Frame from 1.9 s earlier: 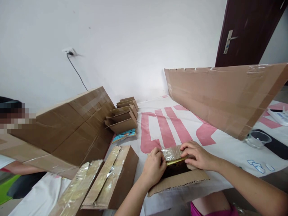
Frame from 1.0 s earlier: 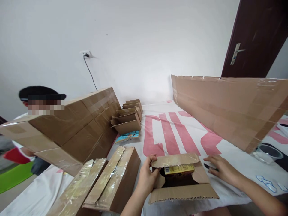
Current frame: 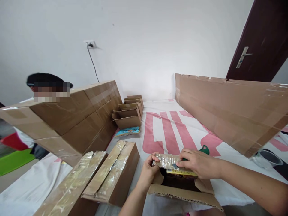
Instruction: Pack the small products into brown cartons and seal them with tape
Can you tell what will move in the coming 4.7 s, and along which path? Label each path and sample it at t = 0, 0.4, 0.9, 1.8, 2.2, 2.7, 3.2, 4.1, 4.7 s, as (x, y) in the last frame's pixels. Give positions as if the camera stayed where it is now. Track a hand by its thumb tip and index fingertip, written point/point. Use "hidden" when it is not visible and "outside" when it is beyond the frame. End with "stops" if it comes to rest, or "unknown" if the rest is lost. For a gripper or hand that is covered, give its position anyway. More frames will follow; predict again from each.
brown cardboard carton: (181, 181) (181, 181) (183, 182) (186, 184) (185, 181) (185, 180) (185, 179) (183, 176) (184, 175)
green utility knife: (198, 154) (197, 153) (200, 153) (199, 154) (195, 157) (202, 146) (200, 145) (205, 152) (216, 167)
left hand: (162, 165)/(158, 162) (163, 166)/(158, 162) (162, 168)/(159, 163) (163, 169)/(161, 164) (163, 169)/(160, 164) (161, 170)/(161, 165) (164, 168)/(161, 165) (161, 169)/(160, 162) (166, 171)/(164, 163)
right hand: (189, 168)/(177, 166) (187, 166)/(176, 166) (192, 165)/(182, 168) (187, 162)/(176, 160) (198, 155)/(188, 156) (183, 154)/(188, 154) (183, 156)/(188, 155) (196, 151)/(198, 154) (207, 165)/(202, 162)

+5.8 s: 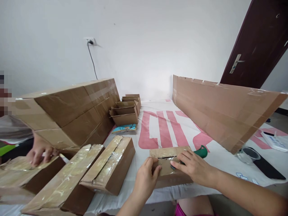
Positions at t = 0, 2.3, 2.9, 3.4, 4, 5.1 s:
brown cardboard carton: (172, 169) (153, 127) (160, 125) (156, 125) (143, 124) (124, 123)
yellow snack box: hidden (186, 153) (180, 139) (170, 144) (162, 148) (134, 137)
green utility knife: (197, 155) hidden hidden (204, 167) stops
left hand: (158, 165)/(158, 164) (145, 137)/(146, 131) (168, 129)/(167, 132) (163, 136)/(164, 131) (143, 125)/(142, 122) (123, 128)/(122, 125)
right hand: (184, 166)/(171, 163) (188, 159)/(186, 145) (183, 140)/(181, 136) unknown

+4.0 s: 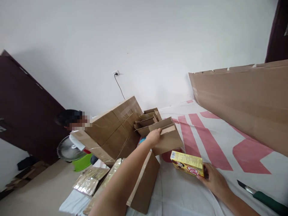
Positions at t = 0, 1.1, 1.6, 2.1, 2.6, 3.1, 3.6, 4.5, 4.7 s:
brown cardboard carton: (162, 136) (147, 135) (146, 128) (147, 125) stops
yellow snack box: (187, 164) (157, 150) (151, 136) (149, 133) stops
green utility knife: (266, 199) (266, 199) (266, 199) (266, 199) (266, 199) outside (230, 165) (278, 202) (262, 187)
brown cardboard carton: (144, 180) (144, 180) (144, 180) (144, 180) (156, 197) (181, 197) (177, 196) (182, 198) (182, 199)
left hand: (162, 137)/(161, 133) (145, 140)/(145, 137) (145, 134)/(145, 129) (123, 155)/(125, 147) outside/(158, 196) (165, 197)/(161, 187) (167, 196)/(164, 179) (166, 196)/(164, 180) (167, 197)/(165, 182)
right hand: (200, 174)/(200, 167) (167, 153)/(166, 148) (155, 138)/(156, 136) unknown

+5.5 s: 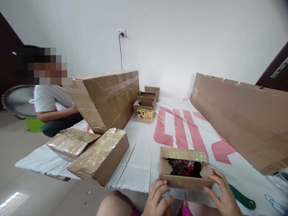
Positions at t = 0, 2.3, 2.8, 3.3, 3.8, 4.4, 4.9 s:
brown cardboard carton: (185, 169) hidden (185, 173) stops
right hand: (208, 185)/(208, 177) (253, 179)/(255, 182) (202, 160)/(200, 161) (191, 152)/(187, 156) (186, 153)/(184, 155) (181, 154)/(183, 155) (190, 154)/(188, 154)

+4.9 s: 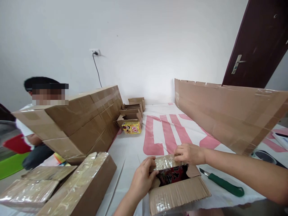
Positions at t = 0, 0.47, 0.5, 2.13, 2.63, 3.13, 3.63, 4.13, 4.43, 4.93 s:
brown cardboard carton: (176, 183) (177, 186) (178, 187) (147, 158) (147, 158) (147, 158) (146, 157) (143, 154) stops
red snack bag: (172, 175) (172, 175) (172, 175) (188, 164) (188, 126) (198, 189) (145, 183) (149, 179) stops
left hand: (154, 171)/(155, 168) (153, 161)/(152, 160) (153, 159)/(151, 158) (153, 167)/(153, 162) (192, 139)/(180, 127) (189, 205)/(175, 180) (135, 188)/(125, 179) (130, 164)/(128, 158) (144, 165)/(141, 160) (143, 165)/(148, 162)
right hand: (178, 159)/(177, 160) (174, 165)/(173, 162) (174, 165)/(172, 163) (198, 161)/(198, 162) (197, 130)/(195, 133) (208, 189)/(201, 182) (162, 163)/(164, 155) (157, 146)/(156, 148) stops

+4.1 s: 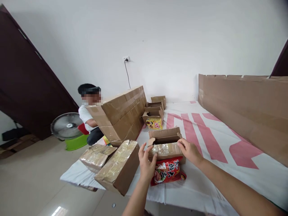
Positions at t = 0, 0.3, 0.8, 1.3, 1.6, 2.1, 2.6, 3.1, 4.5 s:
brown cardboard carton: (165, 147) (165, 146) (166, 145) (166, 145) (166, 145) (166, 145) (166, 144) (154, 131) (151, 126)
red snack bag: (167, 171) (167, 171) (167, 171) (167, 171) (167, 171) (167, 171) (168, 169) (162, 146) (155, 140)
brown cardboard carton: (119, 166) (119, 166) (119, 166) (119, 166) (119, 166) (119, 166) (119, 166) (119, 166) (123, 184)
left hand: (154, 154)/(153, 148) (166, 157)/(164, 152) (166, 157)/(170, 155) (161, 155)/(165, 157) (166, 155)/(165, 156) (165, 154)/(166, 156) (160, 184)/(160, 165) (157, 155)/(155, 145) (105, 192)/(96, 190)
right hand: (179, 142)/(177, 144) (178, 142)/(177, 144) (179, 143)/(177, 144) (179, 143)/(177, 144) (179, 143)/(177, 144) (179, 143)/(177, 143) (183, 159)/(184, 148) (169, 139)/(167, 135) (161, 171)/(161, 158)

